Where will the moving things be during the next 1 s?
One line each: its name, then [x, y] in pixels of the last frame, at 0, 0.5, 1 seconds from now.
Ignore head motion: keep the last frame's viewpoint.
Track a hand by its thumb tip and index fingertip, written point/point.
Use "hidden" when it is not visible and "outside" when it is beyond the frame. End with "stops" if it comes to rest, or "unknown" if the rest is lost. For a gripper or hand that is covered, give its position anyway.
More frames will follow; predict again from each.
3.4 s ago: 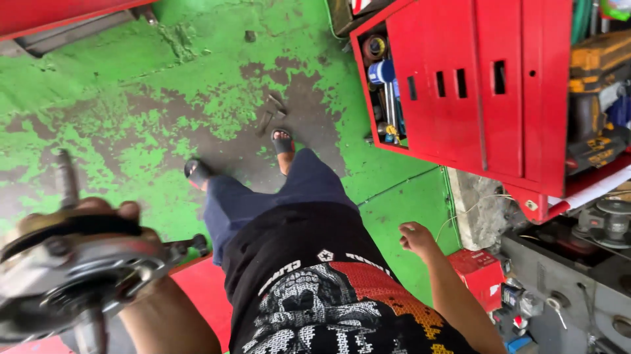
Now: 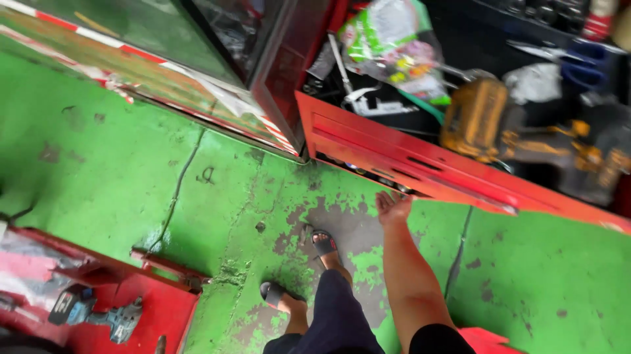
right hand: [414, 192]/[392, 190] [423, 180]/[407, 164] [409, 163]/[398, 147]

